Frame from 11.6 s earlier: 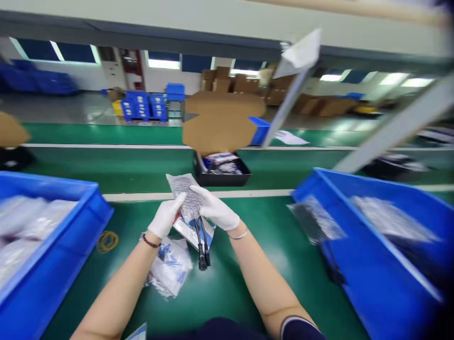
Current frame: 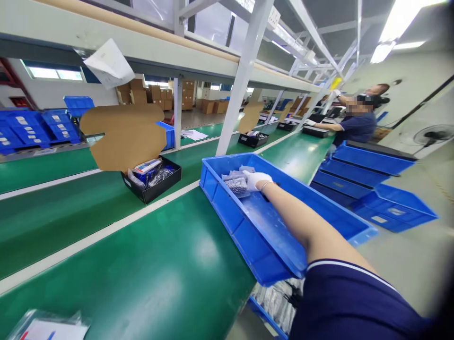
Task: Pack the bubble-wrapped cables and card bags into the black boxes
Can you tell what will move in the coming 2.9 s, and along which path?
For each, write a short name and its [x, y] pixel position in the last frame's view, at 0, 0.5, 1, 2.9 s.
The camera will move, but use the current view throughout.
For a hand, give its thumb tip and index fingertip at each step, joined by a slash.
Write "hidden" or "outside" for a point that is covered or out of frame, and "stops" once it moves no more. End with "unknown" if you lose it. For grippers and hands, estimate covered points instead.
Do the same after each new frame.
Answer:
card bag: hidden outside [18, 300] [26, 303]
bunch of bubble-wrapped cables: hidden [220, 156] [174, 228] [147, 239]

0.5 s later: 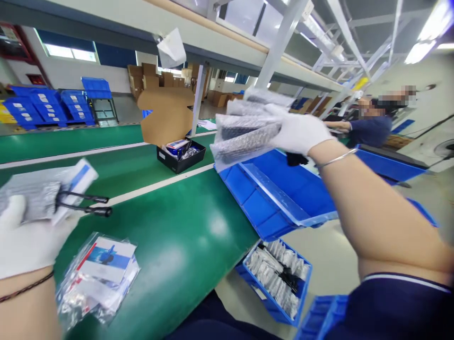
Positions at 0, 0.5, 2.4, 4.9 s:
bubble-wrapped cable: [39, 198] [50, 210] [64, 199] hidden
card bag: [72, 186] [118, 207] [107, 219] [95, 182]
bunch of bubble-wrapped cables: [250, 132] [206, 188] [192, 186] [192, 186]
left hand: [33, 197]/[49, 182] [65, 199]/[80, 190] [83, 201]/[94, 195] [78, 198]/[73, 193]
right hand: [262, 133]/[270, 112] [202, 194]/[213, 181] [118, 192]/[117, 176] unknown

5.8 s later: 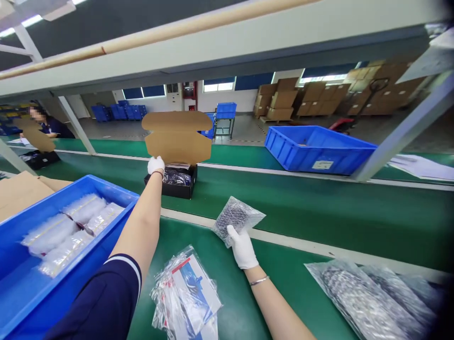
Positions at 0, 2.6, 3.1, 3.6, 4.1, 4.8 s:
bubble-wrapped cable: [237, 219] [317, 216] stops
bubble-wrapped cable: hidden hidden [344, 295] [263, 266] [208, 231] [210, 234]
card bag: hidden [193, 264] [203, 245] [216, 254] [211, 262] [216, 264]
left hand: [163, 158]/[158, 160] [187, 248]/[190, 240] [196, 247]/[201, 246] [204, 227]/[219, 241] [206, 232]/[210, 237] [209, 239]/[208, 242]
right hand: [229, 225]/[226, 219] [198, 281]/[203, 271] [303, 294]/[323, 278] [267, 258]/[276, 236] [214, 241]/[215, 235] [217, 242]/[218, 240]

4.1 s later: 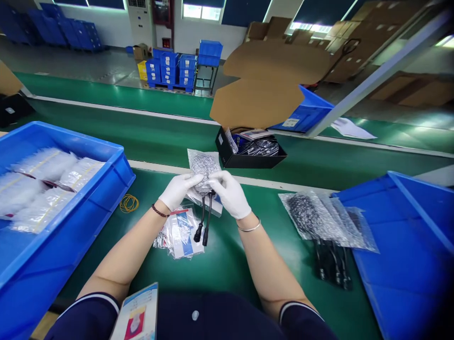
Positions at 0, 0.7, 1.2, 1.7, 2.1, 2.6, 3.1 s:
bubble-wrapped cable: [204, 176] [206, 178] [174, 160] [190, 190] [233, 168] [234, 169] [217, 176]
card bag: [207, 199] [211, 200] [205, 155] [198, 162] [193, 167] [201, 168] [195, 175]
left hand: [204, 176]/[204, 181] [206, 182]/[203, 185] [188, 171]/[192, 171] unknown
right hand: [210, 183]/[209, 179] [213, 183]/[213, 182] [256, 167]/[221, 164] [193, 213]/[203, 172] [209, 180]/[208, 175] [217, 177]/[212, 177] [211, 183]/[207, 176]

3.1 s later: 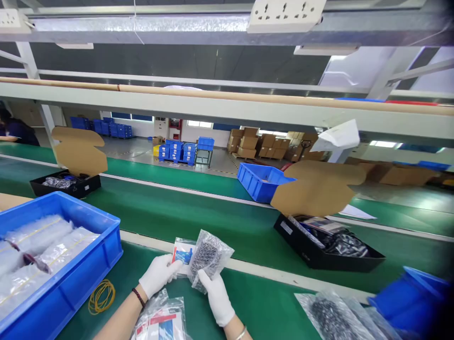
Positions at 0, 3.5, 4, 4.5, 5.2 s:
bubble-wrapped cable: [209, 259] hidden [216, 248] stops
card bag: [184, 255] hidden [162, 210] [178, 204] [178, 204]
black box with open brown lid: [66, 185] [66, 185] [66, 185] [145, 200] [162, 211]

